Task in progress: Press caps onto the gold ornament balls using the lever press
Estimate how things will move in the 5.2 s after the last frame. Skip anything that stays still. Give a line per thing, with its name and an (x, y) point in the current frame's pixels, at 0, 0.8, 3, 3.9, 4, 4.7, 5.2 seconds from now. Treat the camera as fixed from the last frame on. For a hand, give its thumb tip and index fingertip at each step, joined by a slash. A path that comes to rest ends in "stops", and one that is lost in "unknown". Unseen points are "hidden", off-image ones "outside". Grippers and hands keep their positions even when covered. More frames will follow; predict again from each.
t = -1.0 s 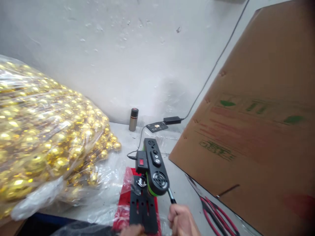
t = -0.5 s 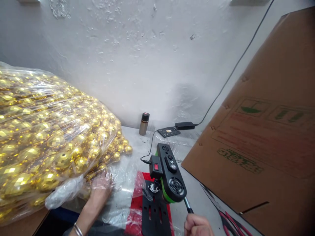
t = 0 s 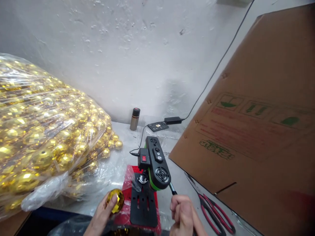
black press lever handle: hidden (187, 210) hidden hidden (172, 207) (171, 214) (178, 210)
gold faceted ornament ball: (116, 201) (139, 193) (145, 201) (145, 200) (145, 199) (145, 196) hidden
left hand: (116, 192)/(118, 190) (140, 194)/(132, 186) (144, 208)/(144, 194) (143, 207)/(144, 192) (143, 207)/(144, 191) (144, 204)/(144, 186) (105, 186)/(108, 179)

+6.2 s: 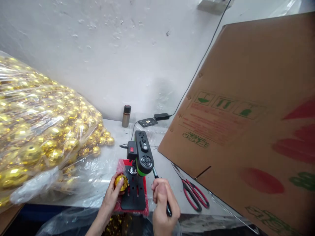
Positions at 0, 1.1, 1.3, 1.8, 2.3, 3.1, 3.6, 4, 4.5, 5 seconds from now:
gold faceted ornament ball: (121, 183) (135, 188) (136, 189) (136, 188) (136, 188) (130, 217) hidden hidden hidden hidden
gold faceted ornament ball: hidden hidden hidden hidden hidden hidden hidden (111, 187) (125, 184) (133, 185)
left hand: (121, 177)/(119, 173) (136, 193)/(135, 181) (136, 193)/(135, 181) (136, 194)/(135, 180) (136, 193)/(135, 179) (113, 201)/(114, 184) (104, 152)/(104, 149) (107, 179)/(108, 177) (125, 180)/(121, 175) (132, 186)/(129, 175)
right hand: (159, 184)/(151, 199) (158, 195)/(149, 207) (157, 196)/(147, 207) (159, 197)/(148, 206) (156, 199)/(146, 207) (158, 186)/(150, 198) (157, 187)/(150, 198) (162, 180)/(152, 194) (160, 180)/(154, 197) (161, 184)/(151, 197)

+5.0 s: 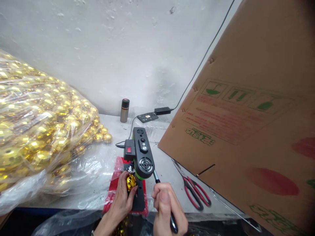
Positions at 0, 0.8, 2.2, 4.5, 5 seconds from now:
black press lever handle: (164, 199) (163, 201) (157, 198) hidden (161, 190)
clear plastic bag of gold balls: (42, 128) (42, 128) (42, 128) (42, 128) outside
left hand: (130, 184)/(127, 173) (136, 190)/(134, 180) (135, 191)/(133, 182) (97, 179)/(101, 172) (39, 192)/(19, 191)
right hand: (161, 190)/(150, 205) (161, 192)/(149, 204) (156, 205)/(145, 213) unknown

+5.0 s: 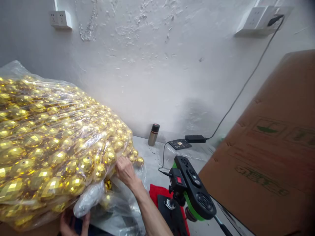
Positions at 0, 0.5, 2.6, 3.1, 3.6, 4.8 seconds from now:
black press lever handle: (224, 229) (224, 229) (224, 229) (224, 229) (224, 229) outside
clear plastic bag of gold balls: (62, 147) (58, 140) (109, 154) stops
gold faceted ornament ball: hidden hidden (137, 212) (163, 223) (168, 226) (171, 231)
left hand: (87, 204)/(69, 198) (95, 189)/(76, 184) (138, 210)/(134, 200) (165, 227)/(156, 210) (168, 233)/(166, 216) outside/(167, 219)
right hand: (109, 164)/(111, 160) (115, 144)/(109, 144) outside/(134, 235) unknown

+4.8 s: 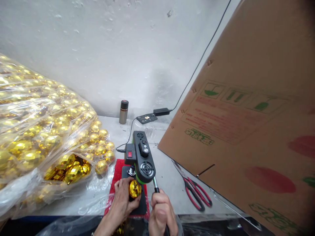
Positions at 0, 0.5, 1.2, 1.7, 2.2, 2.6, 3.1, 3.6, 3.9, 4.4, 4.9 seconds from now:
black press lever handle: (160, 203) (160, 204) (163, 205) (162, 205) (162, 204) (162, 205) (162, 204) (169, 200) (168, 200) (167, 202) (164, 205)
gold faceted ornament ball: hidden hidden hidden hidden hidden (102, 184) (102, 188) (122, 189) (128, 186) (131, 190) (134, 190)
left hand: (133, 194)/(132, 181) (134, 194)/(133, 179) (99, 164)/(100, 157) (103, 172)/(102, 169) (107, 170)/(104, 163) (104, 185)/(102, 176) (102, 188)/(103, 179) (119, 186)/(117, 179) (130, 188)/(125, 177) (132, 193)/(129, 180) (135, 194)/(133, 183)
right hand: (160, 207)/(148, 214) (162, 205)/(151, 216) (161, 197)/(154, 216) (160, 198)/(153, 215) (159, 198)/(152, 215) (160, 197)/(152, 214) (159, 197)/(152, 213) (164, 185)/(156, 205) (162, 190)/(153, 205) (162, 193)/(153, 208) (161, 201)/(152, 216)

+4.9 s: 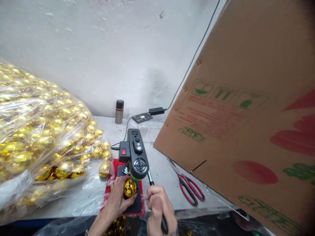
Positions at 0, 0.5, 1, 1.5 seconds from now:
right hand: (154, 196)/(145, 211) (156, 197)/(144, 214) (154, 203)/(142, 212) (153, 203)/(141, 210)

